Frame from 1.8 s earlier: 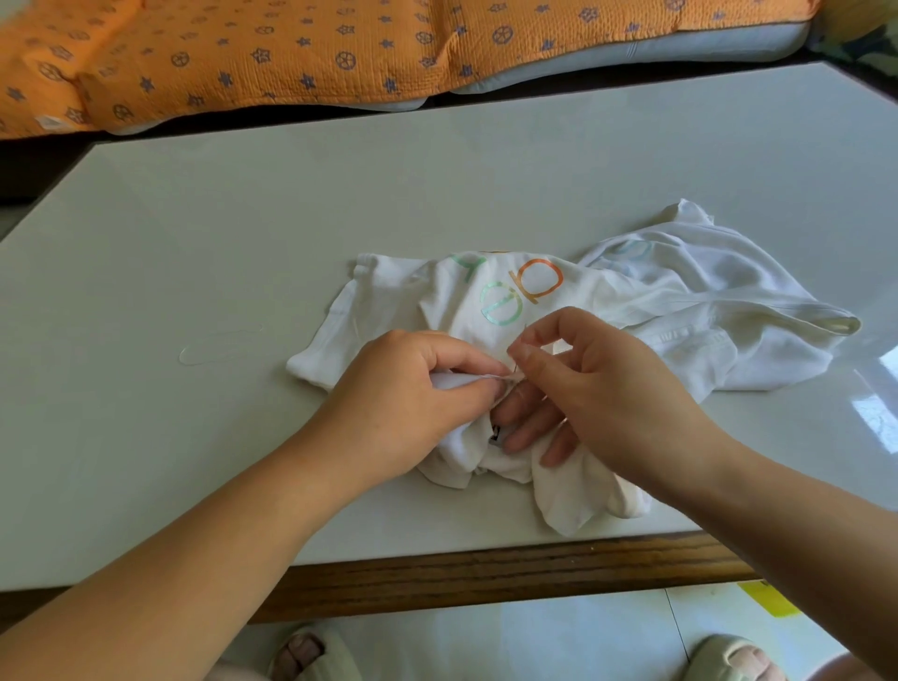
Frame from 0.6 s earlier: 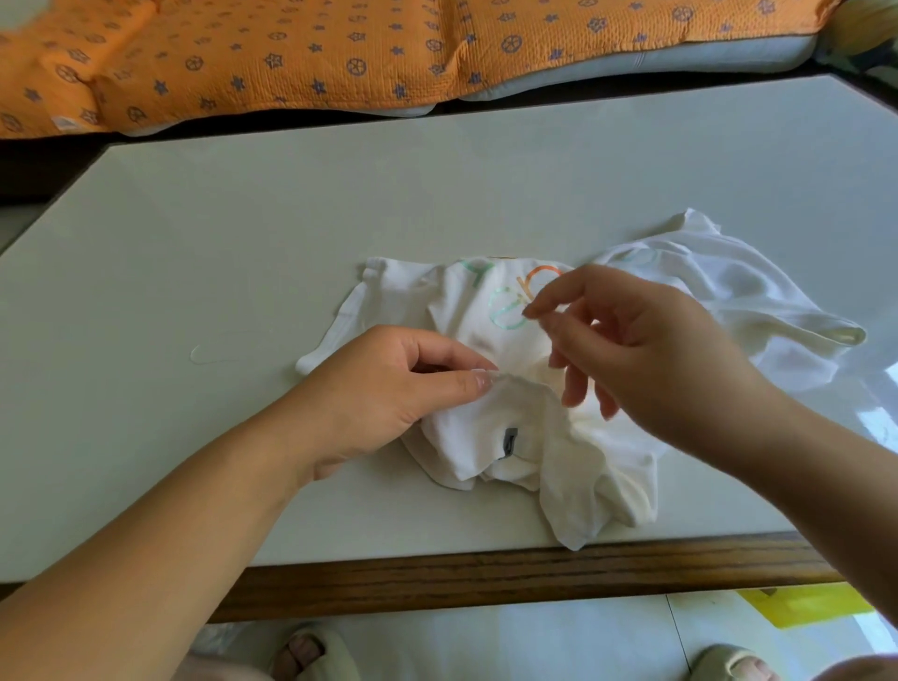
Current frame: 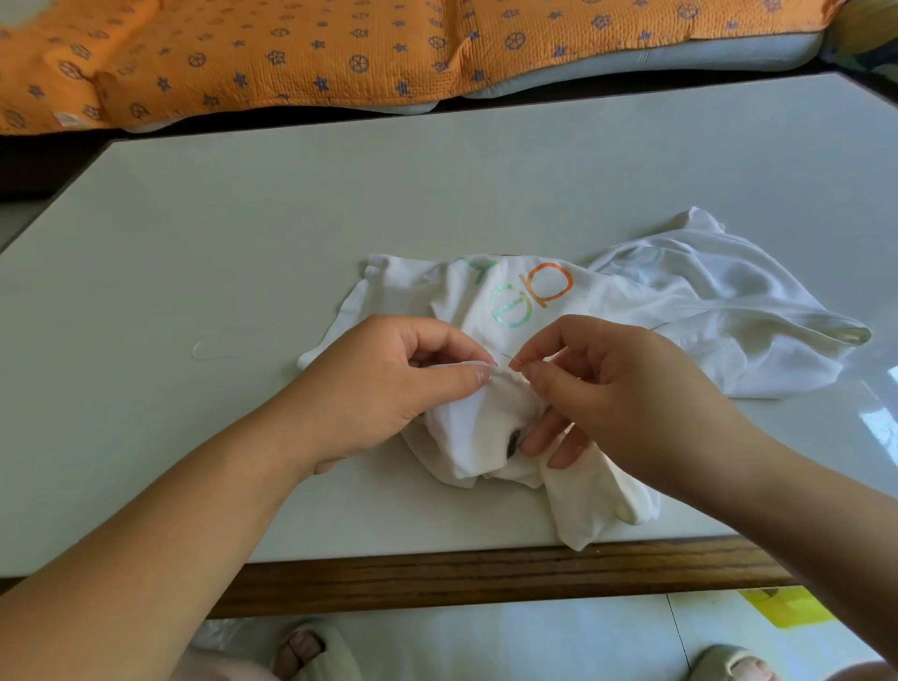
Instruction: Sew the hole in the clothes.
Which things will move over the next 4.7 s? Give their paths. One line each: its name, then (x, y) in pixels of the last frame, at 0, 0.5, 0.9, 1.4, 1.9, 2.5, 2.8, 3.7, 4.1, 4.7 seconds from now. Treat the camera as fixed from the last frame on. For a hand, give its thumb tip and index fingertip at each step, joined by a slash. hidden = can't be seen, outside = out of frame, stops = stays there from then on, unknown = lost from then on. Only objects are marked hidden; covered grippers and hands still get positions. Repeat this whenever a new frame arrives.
white shirt with colored letters: (589, 303) (586, 308) (586, 308) (586, 307) (594, 305) (591, 338) (598, 340) (598, 294) (537, 334) (587, 306)
sewing needle with white thread: (514, 369) (507, 376) (506, 378) (506, 373) (506, 368) (661, 211) (702, 180) (525, 357) (553, 338) (517, 359)
left hand: (488, 375)/(497, 372) (484, 372)/(493, 371) (492, 373)/(498, 375) (496, 381)/(502, 376) (520, 381)/(516, 384) (517, 388)/(519, 383) (519, 393)/(517, 384) (510, 376)/(512, 381) (489, 372)/(495, 374) (481, 363)/(490, 361)
right hand: (530, 366)/(521, 380) (535, 383)/(513, 390) (528, 384)/(513, 391) (513, 378)/(511, 383) (513, 361)/(512, 372) (656, 214)/(657, 211) (701, 181)/(700, 177) (541, 347)/(538, 363) (567, 327)/(564, 337) (529, 383)/(529, 390)

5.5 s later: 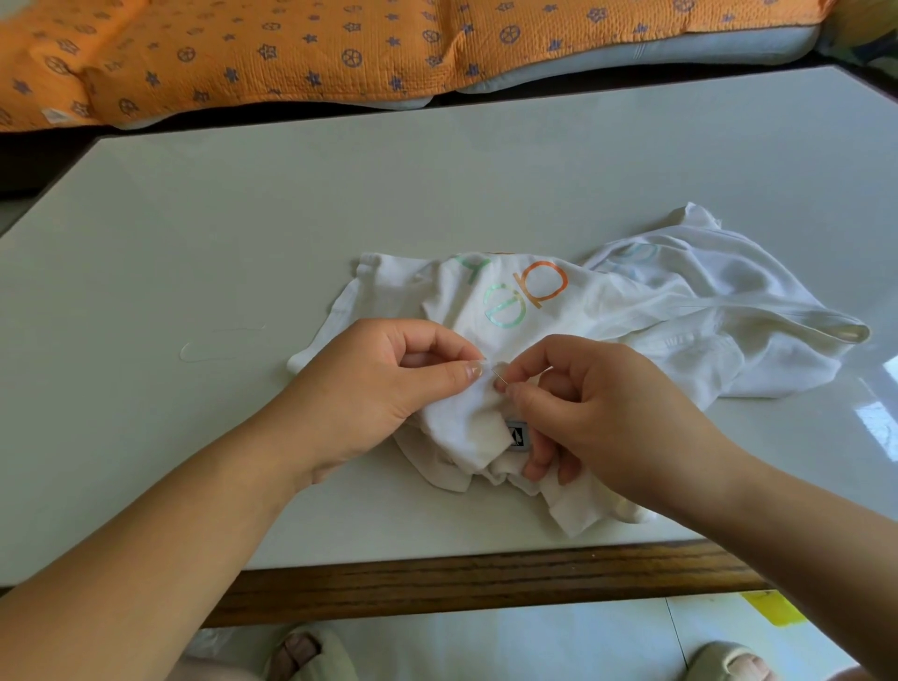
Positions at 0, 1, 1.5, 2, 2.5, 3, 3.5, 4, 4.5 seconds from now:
white shirt with colored letters: (582, 315) (585, 302) (565, 346) (579, 339) (591, 323) (587, 329) (588, 328) (598, 345) (595, 341)
sewing needle with white thread: (495, 376) (508, 340) (615, 233) (652, 190) (512, 349) (496, 370) (550, 371) (671, 226) (659, 206)
left hand: (478, 372)/(486, 367) (497, 384)/(523, 372) (504, 385)/(518, 375) (503, 383)/(515, 375) (497, 359)/(506, 364) (483, 354)/(492, 361) (471, 351)/(480, 356) (487, 380)/(496, 377) (491, 383)/(500, 383)
right hand: (515, 389)/(504, 397) (507, 346)/(502, 363) (597, 251)/(592, 248) (632, 213)/(627, 214) (528, 394)/(537, 388) (517, 413)/(523, 428) (554, 403)/(562, 421) (673, 221)/(677, 221) (653, 218)/(648, 222)

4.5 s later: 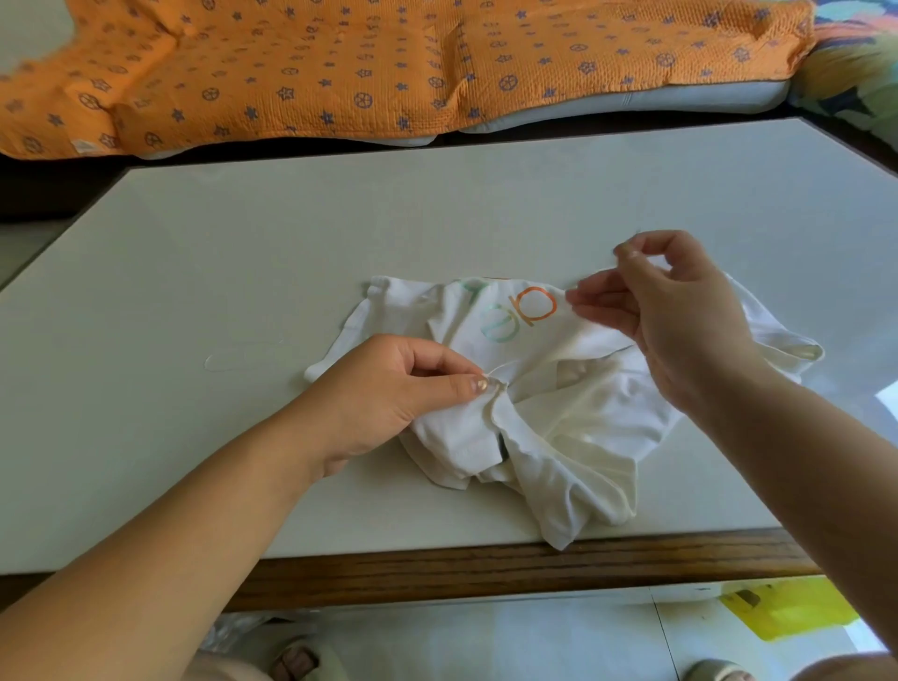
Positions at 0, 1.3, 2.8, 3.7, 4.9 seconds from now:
white shirt with colored letters: (578, 351) (573, 316) (573, 326) (573, 328) (550, 372)
sewing needle with white thread: (633, 239) (503, 373) (503, 386) (503, 382) (589, 271)
left hand: (489, 386)/(497, 387) (474, 381)/(483, 375) (476, 377)/(485, 374) (496, 384)/(502, 386) (501, 384)/(506, 380)
right hand: (628, 249)/(624, 252) (522, 381)/(500, 383) (525, 395)/(510, 401) (516, 393)/(507, 402) (570, 276)/(566, 284)

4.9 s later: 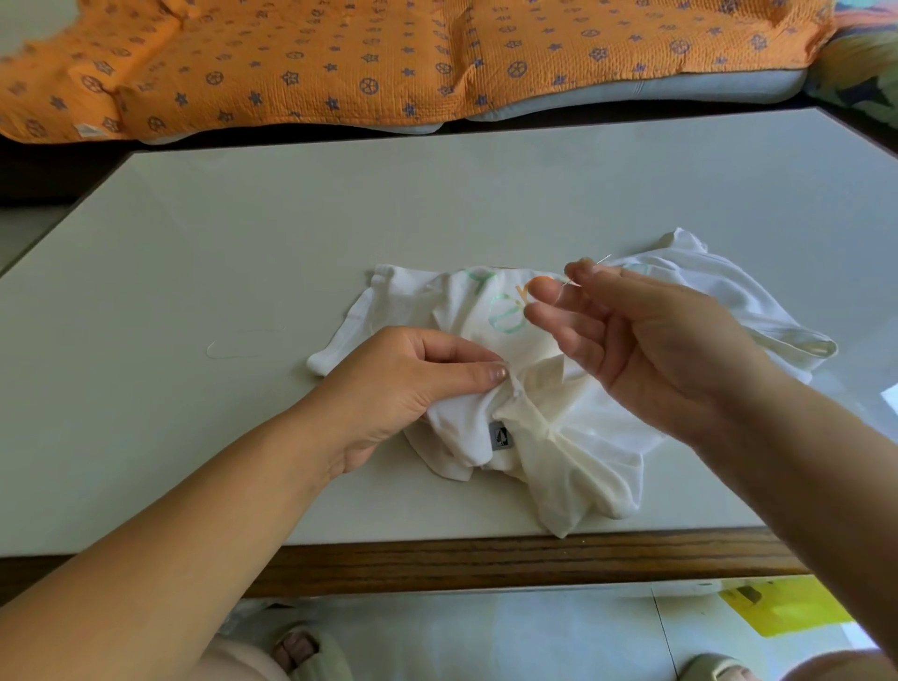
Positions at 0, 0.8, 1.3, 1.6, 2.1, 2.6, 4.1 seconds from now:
white shirt with colored letters: (558, 365) (583, 315) (575, 302) (581, 311) (577, 328) (578, 328) (577, 312)
sewing needle with white thread: (600, 261) (509, 356) (546, 336) (496, 360) (489, 374) (493, 373) (501, 346)
left hand: (508, 376)/(513, 372) (494, 367)/(496, 366) (484, 375)/(490, 371) (476, 371)/(486, 359) (474, 369)/(482, 363) (472, 369)/(480, 363) (494, 383)/(513, 373)
right hand: (581, 266)/(576, 274) (506, 366)/(512, 382) (547, 346)/(547, 360) (511, 366)/(509, 379) (508, 391)/(490, 397) (505, 389)/(492, 399) (502, 359)/(496, 372)

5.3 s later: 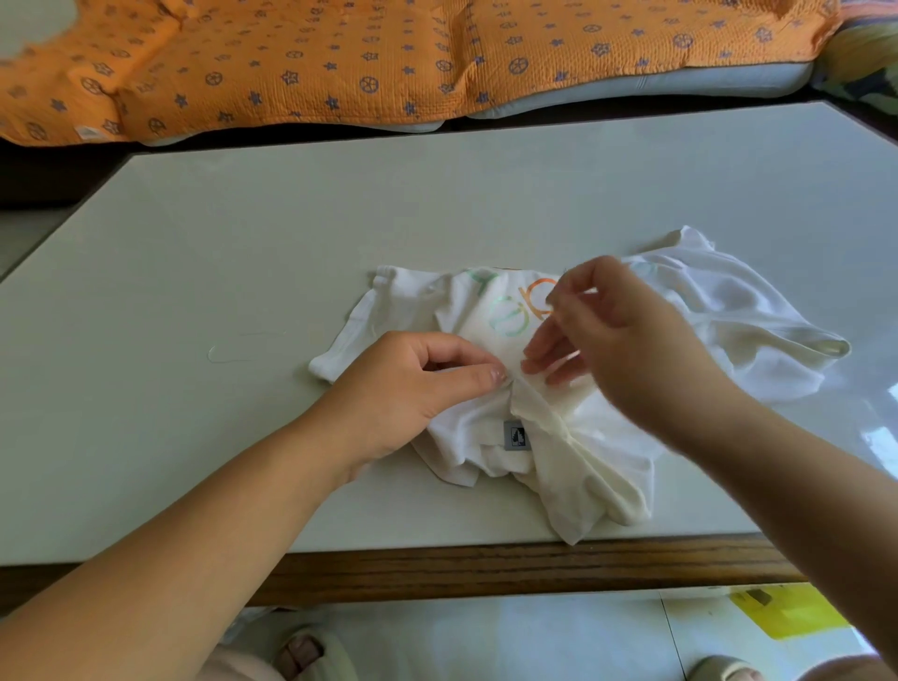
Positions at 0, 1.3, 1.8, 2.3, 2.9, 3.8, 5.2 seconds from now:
white shirt with colored letters: (561, 396) (577, 354) (578, 353) (590, 322) (587, 329) (577, 324) (577, 338)
sewing needle with white thread: (554, 295) (618, 243) (625, 247) (509, 369) (515, 398) (512, 380) (496, 410)
left hand: (500, 372)/(509, 371) (502, 401)/(509, 378) (512, 411)/(507, 374) (506, 383)/(496, 361) (468, 370)/(477, 364) (469, 396)/(483, 384) (479, 409)/(490, 396)
right hand: (558, 292)/(556, 307) (606, 258)/(609, 254) (612, 260)/(608, 257) (516, 379)/(526, 389) (518, 417)/(533, 424) (518, 395)/(510, 398) (507, 414)/(493, 421)

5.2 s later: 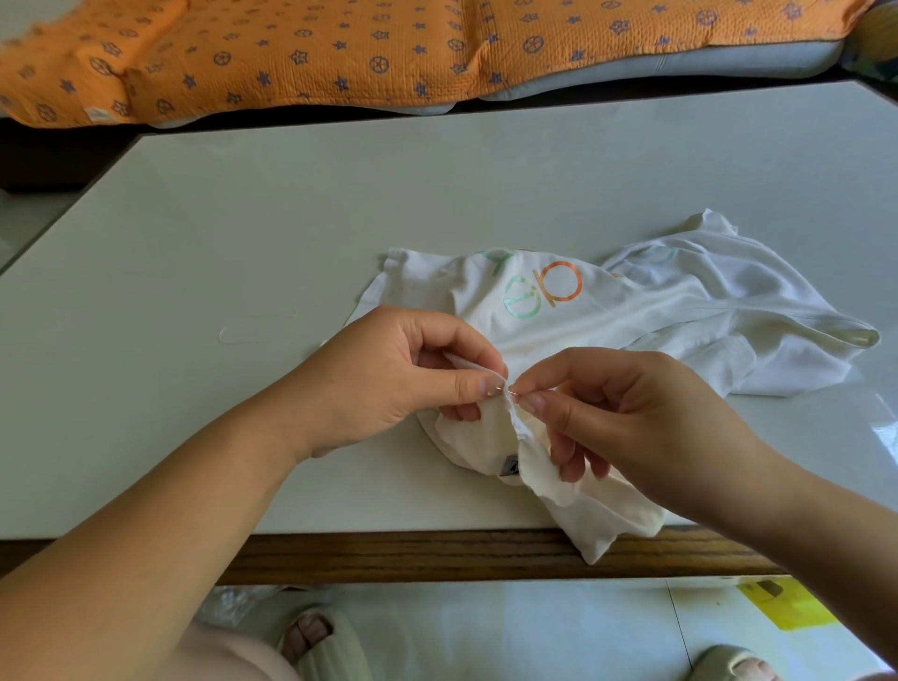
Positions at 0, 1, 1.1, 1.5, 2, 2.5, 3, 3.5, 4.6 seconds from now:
white shirt with colored letters: (598, 320) (603, 291) (603, 292) (581, 345) (595, 335) (597, 307) (591, 321) (594, 321) (581, 351)
sewing needle with white thread: (512, 393) (518, 357) (515, 355) (617, 249) (671, 228) (547, 342) (492, 375) (496, 373) (616, 252)
left hand: (495, 392)/(505, 379) (515, 366)/(517, 366) (517, 368)/(521, 368) (511, 368)/(518, 365) (510, 368)/(506, 369) (488, 371)/(493, 371) (476, 366)/(478, 365) (484, 375)/(484, 373) (512, 378)/(521, 371)
right hand: (524, 397)/(509, 405) (530, 369)/(527, 363) (527, 363)/(527, 363) (614, 254)/(617, 258) (643, 240)/(638, 241) (534, 366)/(533, 374) (509, 386)/(503, 395) (509, 380)/(504, 389) (606, 260)/(600, 260)

